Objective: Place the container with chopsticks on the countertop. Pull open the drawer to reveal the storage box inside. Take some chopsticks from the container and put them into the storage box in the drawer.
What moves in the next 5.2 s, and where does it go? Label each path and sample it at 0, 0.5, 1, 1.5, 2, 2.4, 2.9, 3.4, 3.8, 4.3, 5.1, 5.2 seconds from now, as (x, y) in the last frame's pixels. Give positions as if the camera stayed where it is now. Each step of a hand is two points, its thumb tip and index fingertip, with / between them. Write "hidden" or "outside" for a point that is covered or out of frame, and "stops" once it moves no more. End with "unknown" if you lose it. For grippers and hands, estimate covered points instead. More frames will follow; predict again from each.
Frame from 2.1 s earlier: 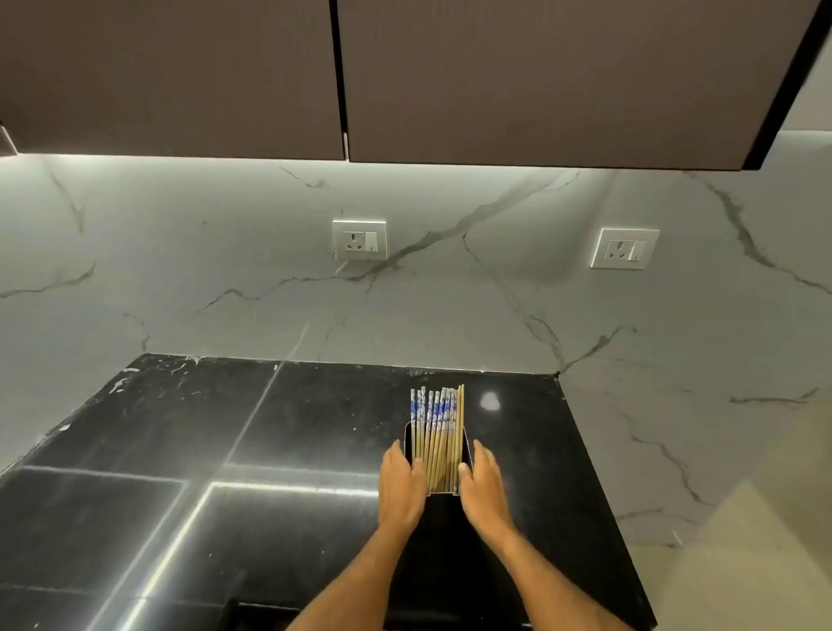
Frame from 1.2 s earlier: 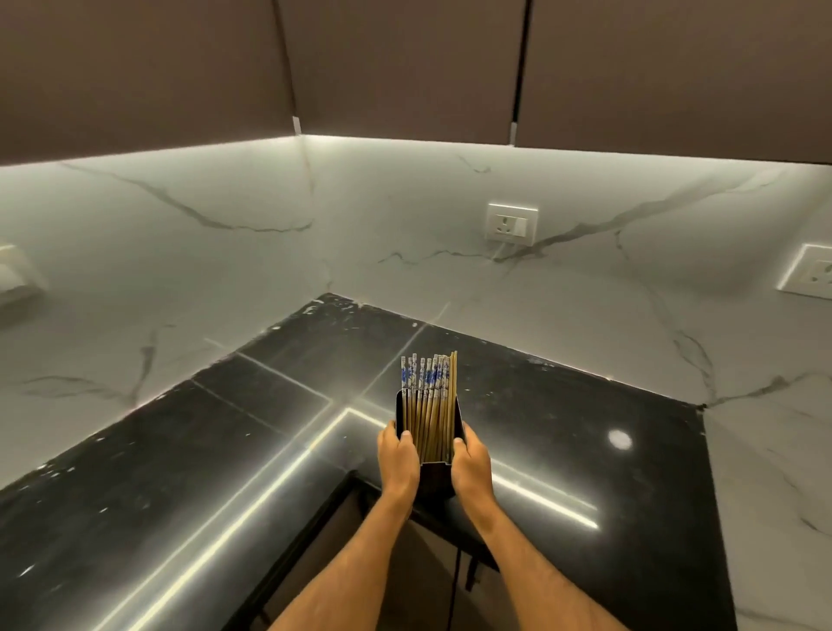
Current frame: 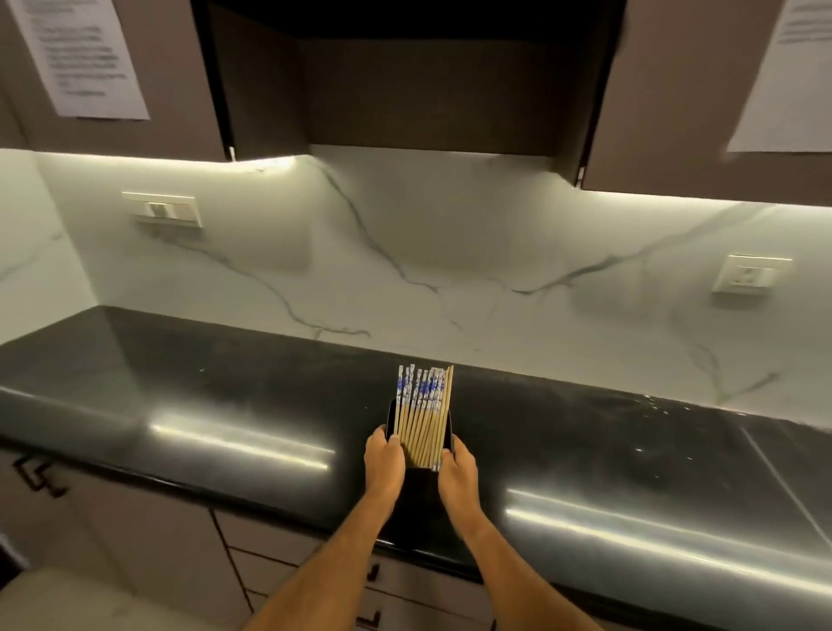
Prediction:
black rectangular chopstick container: (421, 468) (387, 437) (385, 433) stops
brown drawer with black handle: (358, 557) (358, 557) (358, 557) (358, 557) (358, 557) (350, 567) (346, 581) outside outside outside outside outside
white plastic storage box: hidden hidden hidden hidden hidden hidden hidden (345, 604) outside outside stops
left hand: (395, 436)/(403, 430) (366, 406)/(378, 405) (367, 400)/(374, 397) (322, 457)/(324, 433) (290, 572)/(304, 543) (334, 577)/(349, 562) (315, 614)/(329, 604) outside outside outside outside/(230, 616) outside/(249, 566)
right hand: (438, 448)/(429, 437) (400, 415)/(393, 407) (401, 411)/(406, 404) (361, 474)/(377, 453) (344, 585)/(361, 560) (332, 570)/(343, 564) (334, 615)/(334, 612) outside outside outside outside outside/(320, 602)

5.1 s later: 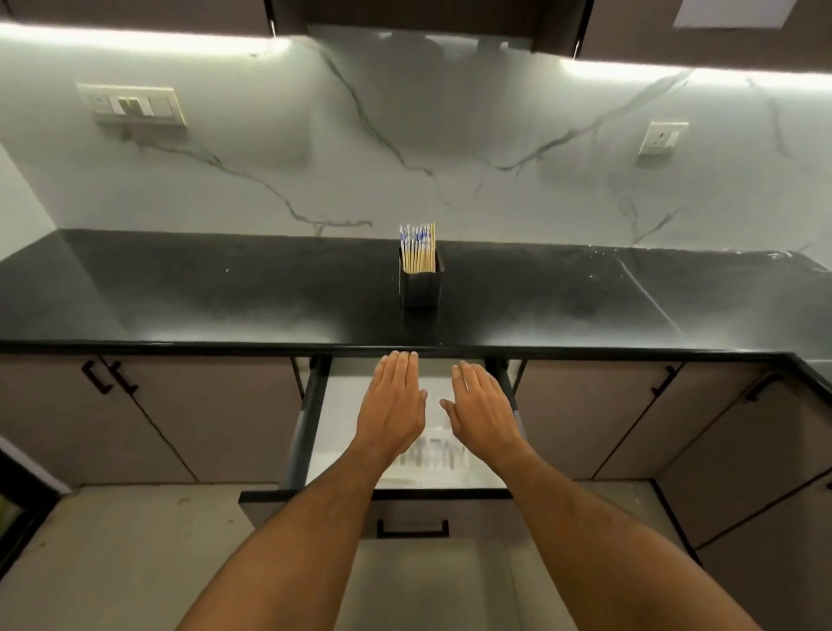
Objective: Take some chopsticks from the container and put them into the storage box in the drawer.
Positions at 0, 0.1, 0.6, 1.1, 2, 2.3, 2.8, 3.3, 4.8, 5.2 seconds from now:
bunch of blue-patterned wooden chopsticks: hidden hidden hidden (409, 236) (407, 244) (406, 247) (405, 247) (406, 245) (432, 202) (448, 203)
left hand: (425, 389)/(412, 356) (426, 361)/(414, 329) (421, 261)/(413, 241) (421, 251)/(413, 238) (404, 249)/(409, 247) (403, 252)/(409, 248) (403, 253)/(407, 247) (405, 250)/(407, 245) (435, 221)/(441, 226) (449, 226)/(456, 233)
right hand: (441, 404)/(457, 369) (443, 376)/(459, 343) (437, 269)/(445, 248) (414, 241)/(417, 239) (407, 250)/(406, 247) (407, 262)/(403, 258) (409, 267)/(400, 263) (406, 259)/(402, 261) (429, 181)/(453, 137) (446, 181)/(455, 146)

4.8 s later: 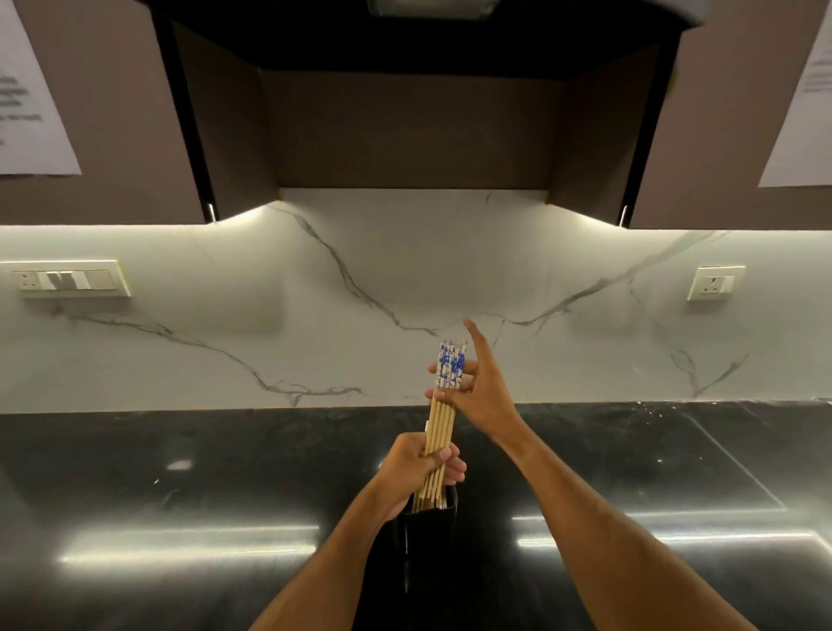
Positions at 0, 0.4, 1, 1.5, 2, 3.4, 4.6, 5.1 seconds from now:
bunch of blue-patterned wooden chopsticks: (439, 425) (466, 438) (455, 500) outside outside outside outside outside
left hand: (445, 449)/(456, 454) (469, 470)/(481, 476) (458, 521)/(470, 518) outside outside outside outside outside
right hand: (434, 394)/(465, 327) (460, 403)/(471, 347) (455, 457)/(465, 391) (453, 626)/(486, 559) outside outside outside outside

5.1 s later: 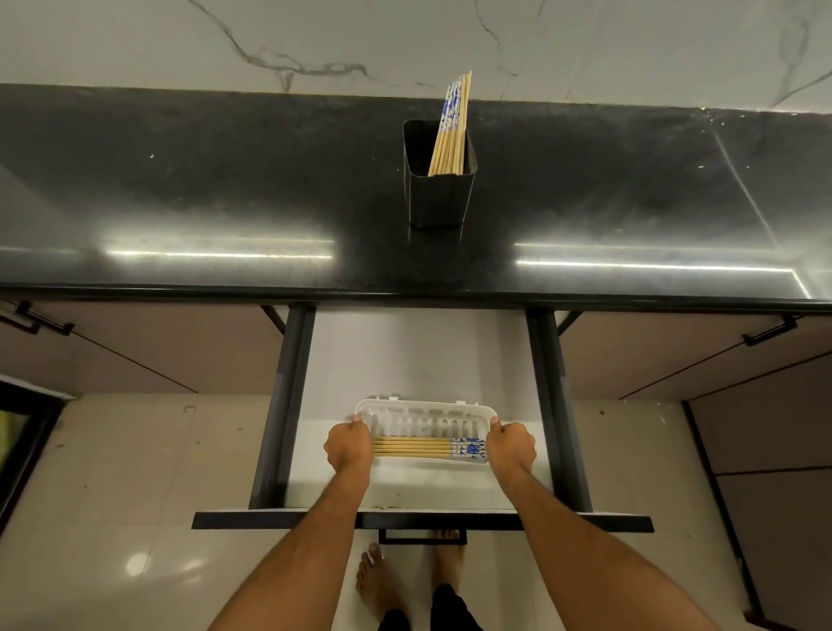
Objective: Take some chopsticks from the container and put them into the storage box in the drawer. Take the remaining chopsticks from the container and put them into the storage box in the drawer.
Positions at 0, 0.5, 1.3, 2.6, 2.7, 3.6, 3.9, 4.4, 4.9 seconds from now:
bunch of blue-patterned wooden chopsticks: (446, 143) (446, 143) (446, 143) (445, 124) stops
left hand: (355, 416)/(360, 434) (355, 417)/(360, 435) (365, 327)/(354, 315) (437, 134)/(443, 140) (435, 137)/(443, 142) (436, 134)/(442, 140) (429, 132)/(441, 135) (433, 126)/(445, 120) (434, 124)/(442, 121)
right hand: (493, 418)/(491, 438) (493, 418)/(494, 434) (504, 346)/(509, 353) (449, 135)/(448, 138) (450, 142)/(451, 142) (442, 134)/(443, 138) (442, 129)/(444, 130) (438, 131)/(437, 119) (430, 132)/(436, 117)

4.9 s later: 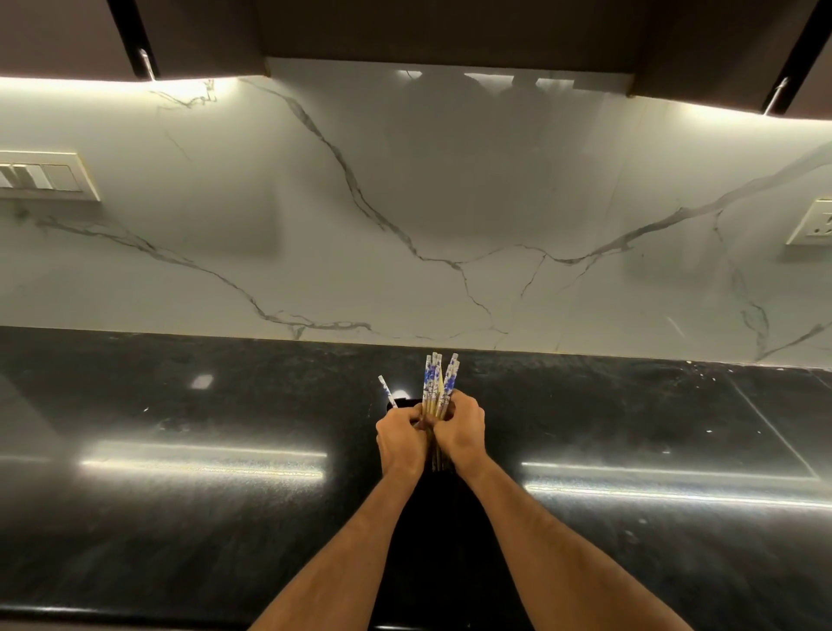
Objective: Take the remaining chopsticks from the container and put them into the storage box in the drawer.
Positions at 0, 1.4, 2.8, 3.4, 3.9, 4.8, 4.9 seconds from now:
bunch of blue-patterned wooden chopsticks: (435, 410) (455, 420) outside outside outside outside outside
left hand: (427, 415)/(435, 411) (443, 445)/(457, 453) outside outside outside outside outside
right hand: (423, 419)/(430, 402) (548, 302)/(521, 307) outside outside outside outside outside

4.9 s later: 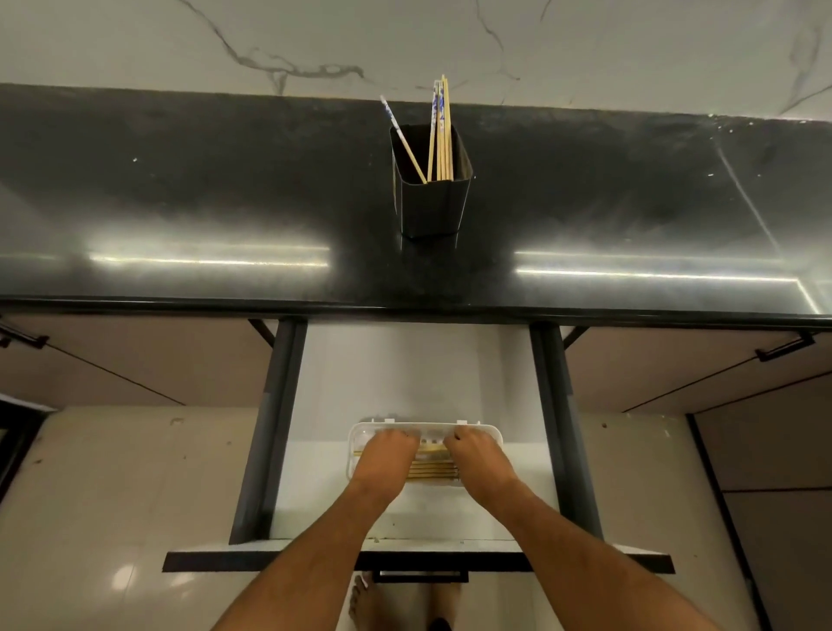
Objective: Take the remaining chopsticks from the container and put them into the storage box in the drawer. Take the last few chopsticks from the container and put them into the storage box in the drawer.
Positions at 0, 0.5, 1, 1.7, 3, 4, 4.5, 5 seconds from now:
left hand: (401, 455)/(411, 446) (398, 450)/(409, 433) (405, 452)/(407, 425) (339, 429)/(355, 441) (379, 272)/(367, 251) (402, 126)/(405, 128) (399, 124)/(408, 126) (403, 122)/(409, 110)
right hand: (456, 465)/(449, 444) (457, 465)/(454, 451) (445, 467)/(450, 436) (520, 419)/(500, 438) (463, 288)/(491, 258) (428, 132)/(427, 121) (433, 142)/(432, 117) (418, 131)/(433, 108)

